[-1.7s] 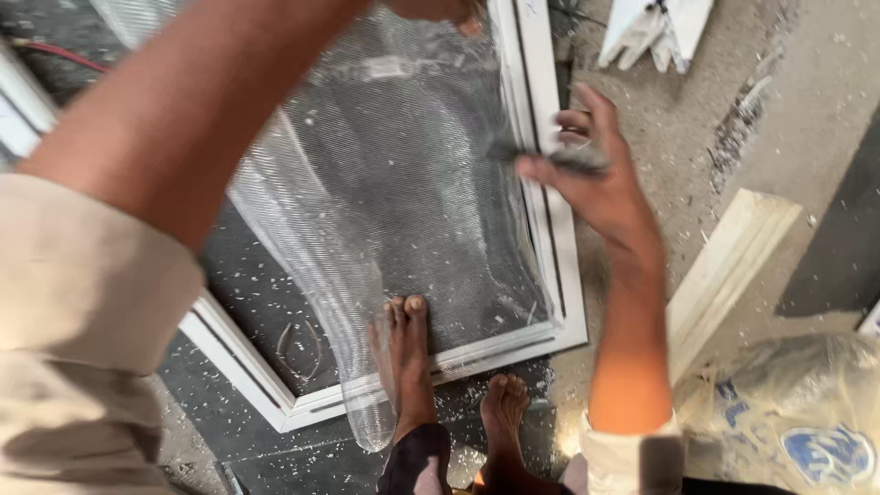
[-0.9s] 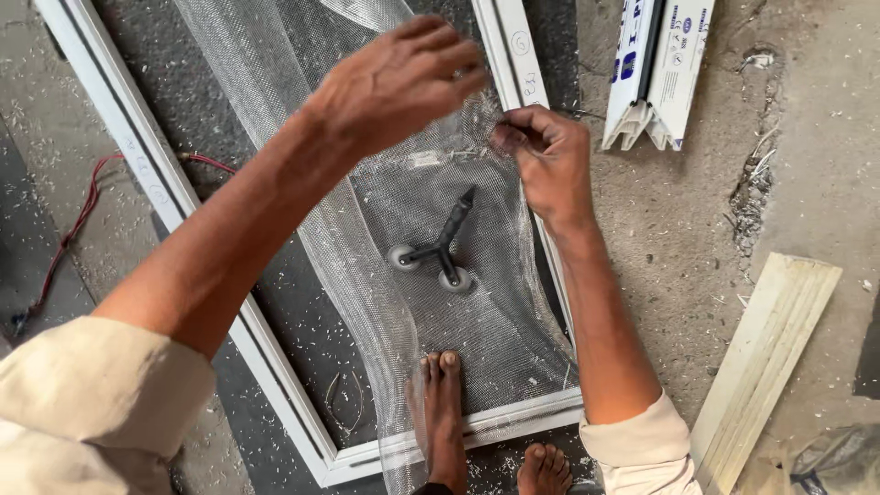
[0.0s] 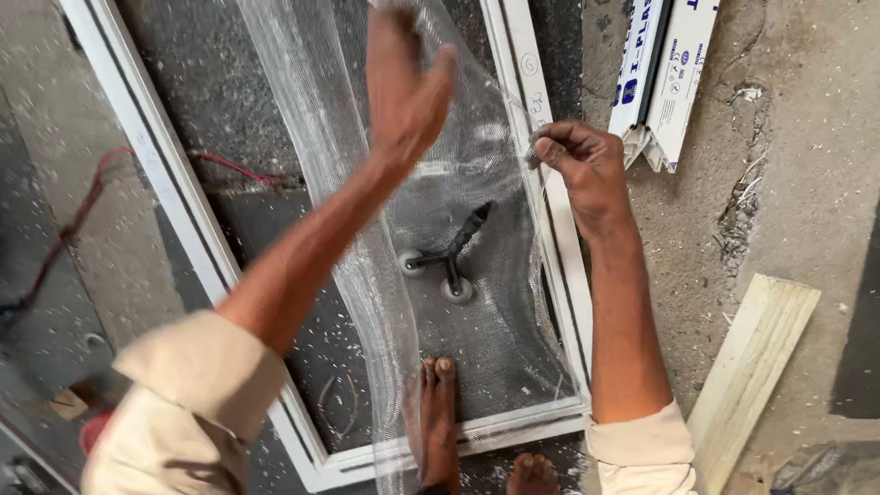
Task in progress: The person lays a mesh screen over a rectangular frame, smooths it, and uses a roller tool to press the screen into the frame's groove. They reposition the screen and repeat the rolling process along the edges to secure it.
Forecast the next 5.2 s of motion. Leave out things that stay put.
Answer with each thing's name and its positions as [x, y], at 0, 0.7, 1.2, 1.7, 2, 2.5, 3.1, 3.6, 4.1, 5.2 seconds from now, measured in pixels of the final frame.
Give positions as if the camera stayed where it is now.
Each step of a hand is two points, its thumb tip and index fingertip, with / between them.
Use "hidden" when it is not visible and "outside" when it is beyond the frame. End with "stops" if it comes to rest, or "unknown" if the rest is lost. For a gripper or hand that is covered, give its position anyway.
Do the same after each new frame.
grey mesh screen: [413, 179] [397, 189] [394, 193] [379, 193] [372, 193] [334, 163] [316, 146] [285, 125] [273, 125] [307, 140]
left hand: [454, 45]/[429, 25] [390, 78]/[371, 79] [398, 87]/[387, 87] [350, 118]/[333, 106] [342, 119]/[331, 92] [374, 122]/[364, 118] outside outside outside outside
right hand: [530, 144]/[530, 139] [476, 169]/[474, 156] [487, 155]/[489, 148] [421, 195]/[426, 145] [391, 113]/[390, 73] [338, 79]/[356, 47] [346, 54]/[354, 53] [339, 20]/outside [314, 42]/[304, 36] [372, 93]/[350, 61]

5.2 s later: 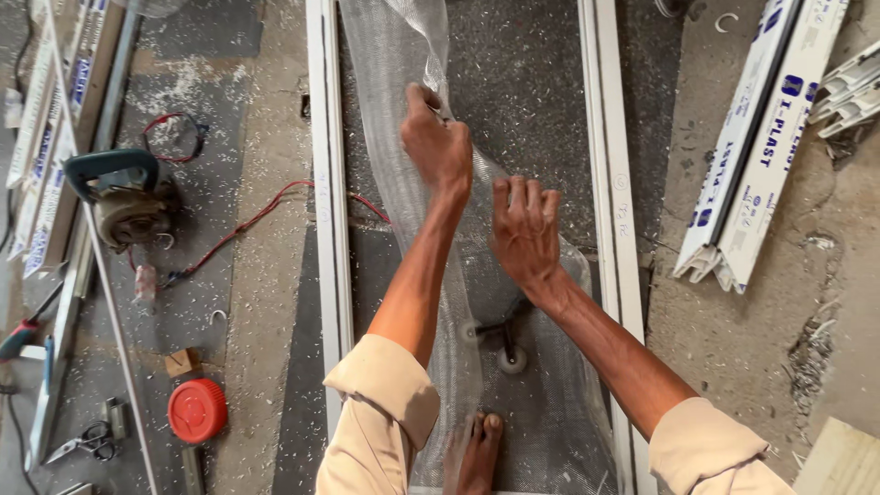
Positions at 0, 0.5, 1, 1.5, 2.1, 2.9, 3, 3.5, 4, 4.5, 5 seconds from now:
grey mesh screen: [454, 227] [464, 237] [460, 245] [462, 251] [467, 275] [462, 277] [463, 275] [517, 280] [583, 241] [606, 206] [601, 195]
left hand: [440, 124]/[437, 109] [445, 125]/[444, 116] [508, 261]/[490, 255] [455, 259]/[449, 262] [510, 327]/[487, 303] [493, 360]/[478, 358] [501, 357]/[490, 358] [658, 400]/[653, 386] [576, 245]/[567, 216] outside [529, 17]/outside
right hand: [511, 206]/[503, 183] [510, 228]/[503, 202] [498, 221]/[499, 194] [475, 290]/[489, 260] [532, 301]/[535, 289] [633, 263]/[637, 251] [618, 268]/[623, 251] [570, 257]/[552, 210] [723, 179]/[710, 145] [722, 250]/[712, 205] [816, 257]/[839, 200]

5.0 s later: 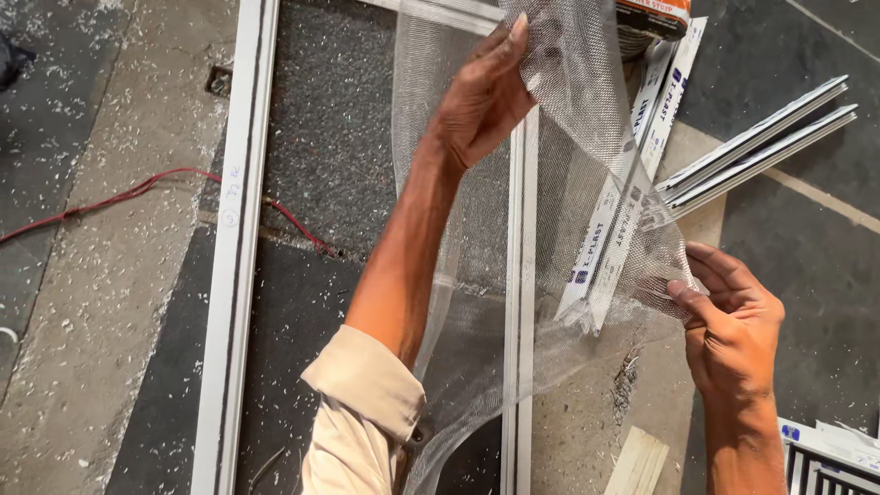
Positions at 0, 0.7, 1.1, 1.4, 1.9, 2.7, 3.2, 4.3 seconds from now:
grey mesh screen: [536, 220] [496, 241] [459, 255] [450, 290] [458, 333] [407, 369] [388, 376] [368, 401]
black two-wheeled roller tool: [418, 430] [418, 430] [418, 430] [418, 430] [418, 430] outside outside outside
left hand: [517, 41]/[552, 7] [541, 66]/[517, 55] [498, 288]/[476, 258] [478, 382]/[452, 367] [558, 379]/[548, 368] outside outside outside
right hand: [678, 286]/[689, 248] [625, 235]/[623, 207] [570, 188]/[565, 161] [539, 233]/[574, 210] outside/[522, 468] [504, 488]/[512, 484] outside outside

